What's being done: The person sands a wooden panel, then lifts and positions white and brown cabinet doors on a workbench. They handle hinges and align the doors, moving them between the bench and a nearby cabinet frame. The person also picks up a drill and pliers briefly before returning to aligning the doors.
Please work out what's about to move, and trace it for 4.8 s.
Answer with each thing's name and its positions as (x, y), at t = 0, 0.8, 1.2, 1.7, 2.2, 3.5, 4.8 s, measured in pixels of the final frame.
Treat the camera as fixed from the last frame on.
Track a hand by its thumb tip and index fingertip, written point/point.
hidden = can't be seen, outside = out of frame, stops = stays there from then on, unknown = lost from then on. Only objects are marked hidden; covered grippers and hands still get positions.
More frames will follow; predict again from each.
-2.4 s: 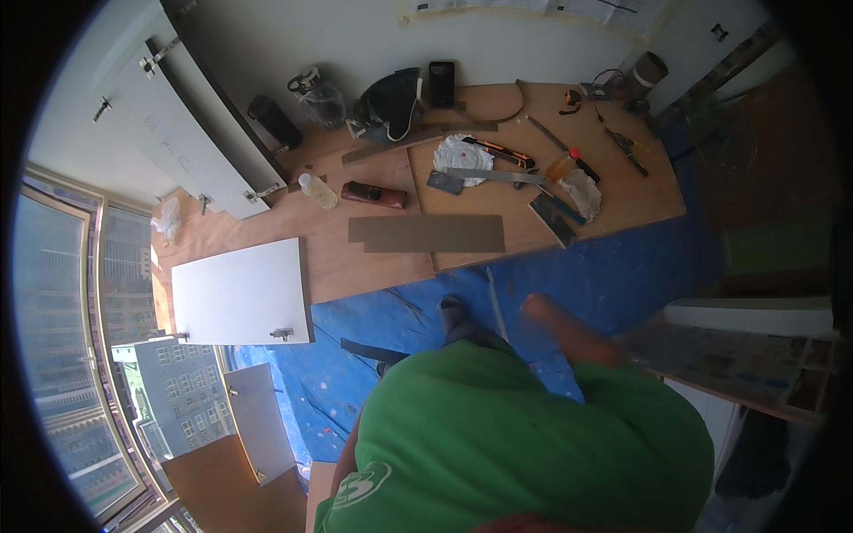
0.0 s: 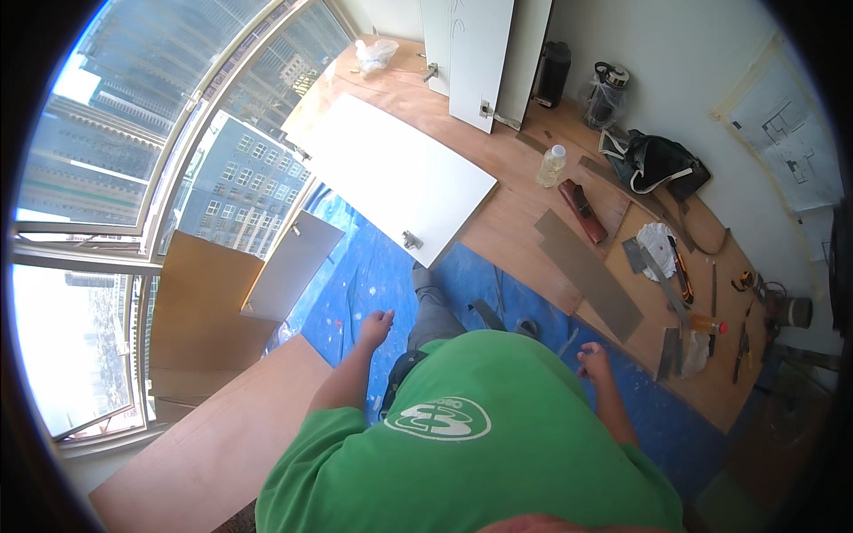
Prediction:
steel ruler: (664, 281) (664, 281) (664, 281) (664, 281) (664, 281) (660, 283) (454, 239)
left hand: (393, 311)/(390, 322) (331, 174)/(339, 185) (325, 170)/(336, 179) (319, 166)/(330, 172) (332, 155)/(331, 173) (361, 298)/(356, 301) (362, 270)/(364, 279)
right hand: (580, 351)/(579, 357) (472, 251)/(461, 265) (473, 250)/(463, 254) (476, 240)/(465, 251) (460, 241)/(443, 259) (659, 297)/(668, 288) (442, 246)/(449, 250)

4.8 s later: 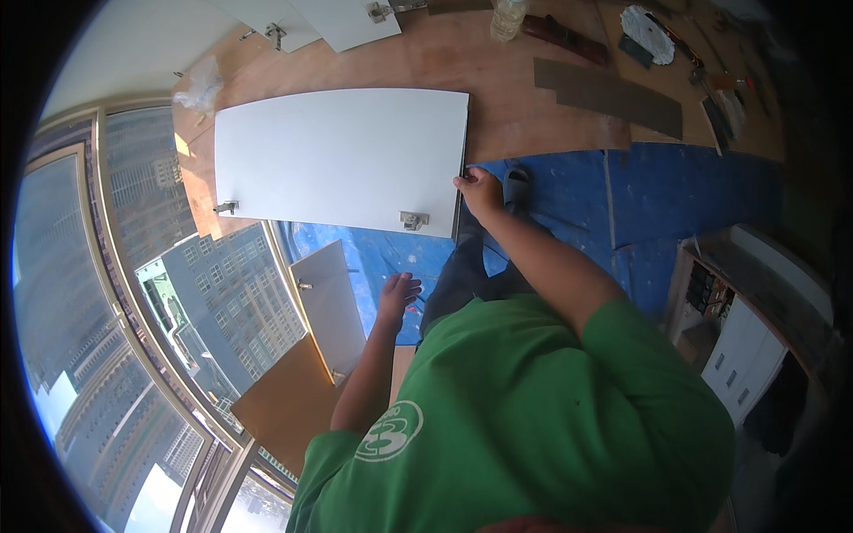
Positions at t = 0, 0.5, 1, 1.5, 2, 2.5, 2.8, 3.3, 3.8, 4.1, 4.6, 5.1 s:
white cabinet door with two hinges: (339, 157) (339, 157) (339, 157) (339, 157) (339, 157) (339, 157) (339, 157) (339, 157) (339, 157) (339, 157) (339, 157) (315, 160)
steel ruler: (462, 165) (460, 167) (461, 169) (462, 167) (464, 159) (461, 168) (471, 165) (601, 190) (635, 164) (651, 152) (583, 128) (492, 151)
left hand: (405, 274)/(411, 277) (395, 287)/(400, 290) (394, 286)/(398, 288) (390, 289)/(393, 291) (394, 282)/(397, 284) (392, 288)/(395, 290) (390, 280)/(394, 281) (413, 264)/(415, 272) (415, 223)/(428, 226) (412, 216)/(419, 217) (345, 228)/(361, 225) (319, 198)/(334, 199)
right hand: (454, 180)/(461, 177) (453, 172)/(458, 174) (453, 172)/(457, 174) (453, 170)/(456, 174) (459, 157)/(468, 170) (457, 176)/(457, 181) (465, 179)/(469, 180) (601, 215)/(612, 219) (651, 191)/(659, 208) (657, 167)/(666, 178) (592, 148)/(594, 155) (509, 172)/(510, 172)

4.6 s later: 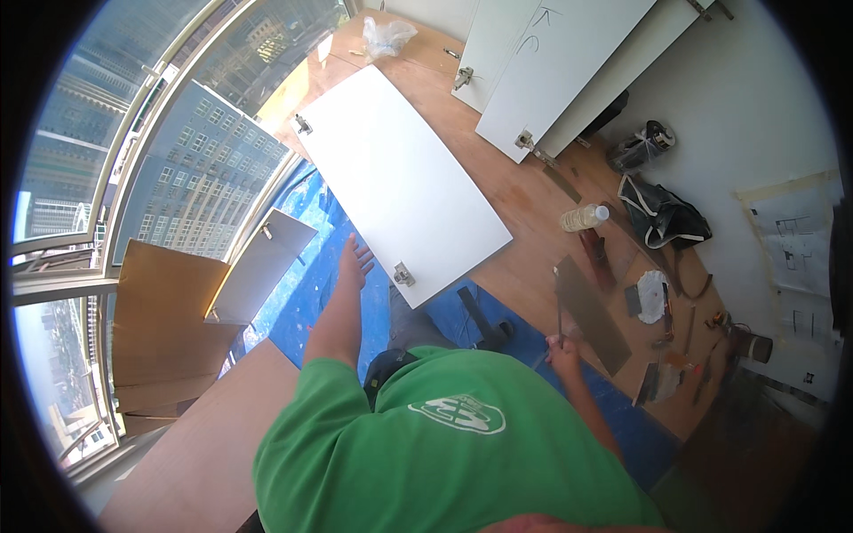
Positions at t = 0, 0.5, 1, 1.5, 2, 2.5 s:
white cabinet door with two hinges: (397, 180) (391, 177) (391, 169) (363, 154) (319, 124) (325, 122)
steel ruler: (560, 320) (507, 297) (510, 279) (483, 274) (436, 198) (437, 187)
left hand: (352, 234)/(358, 243) (360, 199)/(364, 209) (360, 172)/(369, 177) (327, 180)/(338, 176) (288, 154)/(300, 149) (293, 151)/(307, 150)
right hand: (551, 337)/(548, 343) (486, 307)/(485, 308) (486, 285)/(487, 279) (459, 294)/(458, 288) (416, 219)/(414, 218) (415, 205)/(426, 206)

